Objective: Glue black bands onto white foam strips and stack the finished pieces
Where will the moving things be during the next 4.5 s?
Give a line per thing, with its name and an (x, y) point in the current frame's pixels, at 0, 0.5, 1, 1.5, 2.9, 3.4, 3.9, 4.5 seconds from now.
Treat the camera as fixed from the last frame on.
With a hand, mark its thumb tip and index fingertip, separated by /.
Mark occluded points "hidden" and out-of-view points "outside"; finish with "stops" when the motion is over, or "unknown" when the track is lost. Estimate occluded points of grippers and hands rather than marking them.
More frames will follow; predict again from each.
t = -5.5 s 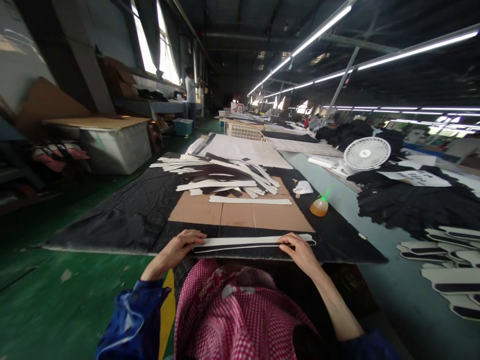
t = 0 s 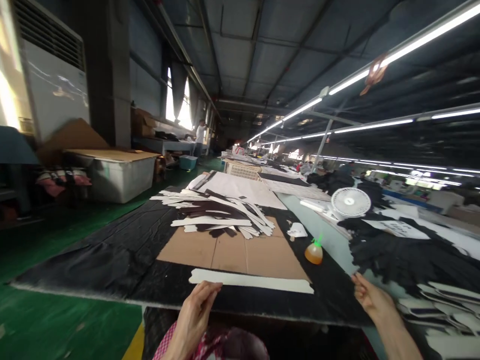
black band: (354, 279) (344, 294) (328, 290) (330, 282) hidden (237, 287) (232, 284) (232, 282)
black band: hidden hidden hidden (288, 269) (275, 277) stops
left hand: (218, 291)/(224, 289) (311, 303)/(307, 293) (319, 310)/(312, 322) (279, 279)/(273, 298) (195, 262)/(200, 263) (191, 282)/(196, 284) (192, 284)/(195, 279) (189, 283)/(193, 288)
right hand: (349, 269)/(357, 275) (320, 308)/(317, 322) (303, 309)/(300, 324) (330, 293)/(329, 304) unknown

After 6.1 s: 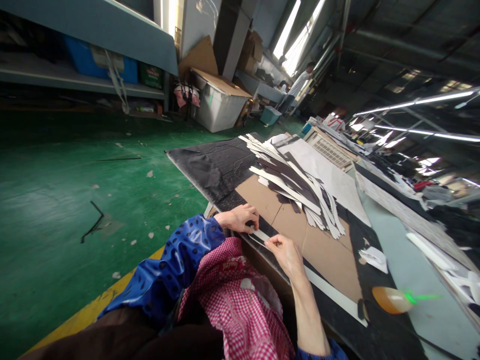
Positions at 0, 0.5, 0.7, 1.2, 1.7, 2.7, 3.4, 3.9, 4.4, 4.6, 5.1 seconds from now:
black band: (308, 266) (306, 263) (306, 263) (295, 263) (289, 262) (291, 262) (293, 265) (280, 256) (265, 246) stops
left hand: (252, 233)/(255, 231) (256, 212)/(261, 212) (256, 216)/(262, 221) (255, 242)/(268, 243) (255, 245)/(269, 247) (277, 255)/(288, 258) (282, 263)/(289, 265) (263, 232)/(274, 235) (292, 264)/(299, 269) (290, 262)/(298, 267) (294, 264)/(302, 272)
right hand: (268, 241)/(268, 247) (266, 243)/(266, 248) (268, 242)/(266, 247) (280, 248)/(284, 251) (289, 256)/(292, 263) (285, 255)/(291, 261) (312, 275)/(317, 281) (295, 266)/(299, 272) (297, 267)/(304, 272) (316, 280)/(322, 287) (317, 284)/(323, 292)

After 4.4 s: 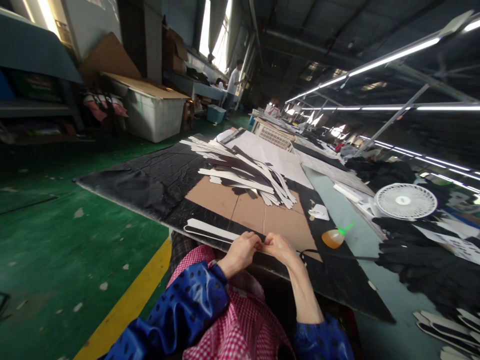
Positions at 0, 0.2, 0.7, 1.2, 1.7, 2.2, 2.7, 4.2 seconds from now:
white foam strip: (233, 237) (233, 237) (233, 237) (233, 237) (233, 237) (233, 237) (233, 237) (256, 237)
left hand: (255, 247)/(261, 248) (253, 246)/(261, 246) (254, 246)/(263, 250) (264, 248)/(271, 249) (264, 249)/(274, 252) (277, 249)/(284, 251) (276, 251)/(282, 255) (275, 246)/(281, 240)
right hand: (260, 247)/(266, 249) (277, 250)/(283, 253) (279, 253)/(285, 257) (277, 252)/(280, 255) (289, 255)/(292, 259) (287, 255)/(290, 259) (315, 262)/(315, 269) (305, 250)/(304, 242)

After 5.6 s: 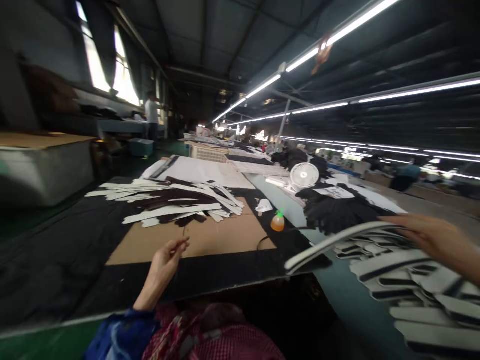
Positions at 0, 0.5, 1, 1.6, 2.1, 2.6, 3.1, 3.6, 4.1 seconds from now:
white foam strip: (173, 211) (173, 211) (184, 227) (196, 236) stops
white foam strip: hidden hidden hidden hidden (179, 208) (178, 222) (184, 219) stops
white foam strip: hidden hidden hidden hidden (187, 212) (191, 223) (199, 229) (200, 229) (198, 223)
white foam strip: hidden hidden hidden hidden (191, 214) (197, 227) (207, 236) (211, 231) (209, 224)
left hand: (187, 244)/(188, 240) (162, 232)/(164, 221) (180, 231)/(183, 229) (180, 225)/(181, 214) (175, 225)/(181, 222) unknown

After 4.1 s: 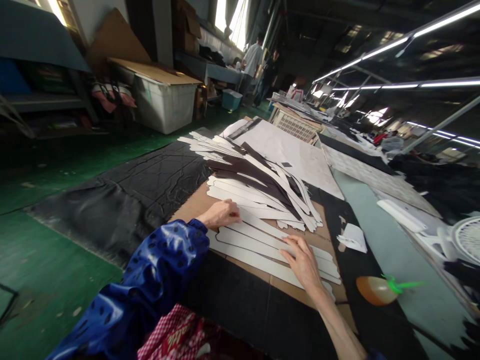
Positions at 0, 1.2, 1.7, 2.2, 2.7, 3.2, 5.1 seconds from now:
white foam strip: (259, 249) (253, 261) (260, 271) stops
white foam strip: (264, 238) (262, 253) stops
white foam strip: (271, 230) (277, 235) (265, 235) (260, 240) stops
white foam strip: hidden (263, 213) (263, 213) (257, 217) (259, 224) (273, 231) (273, 238)
left hand: (240, 219)/(237, 220) (235, 219)/(237, 218) (229, 214)/(227, 215) (231, 226)/(229, 223) (228, 213)/(232, 209) (232, 217)/(234, 216) (208, 243)/(216, 236)
right hand: (282, 251)/(280, 244) (301, 265)/(299, 263) (294, 234)/(292, 234) (269, 226)/(267, 217) (295, 237)/(290, 235) (323, 256)/(317, 249) unknown

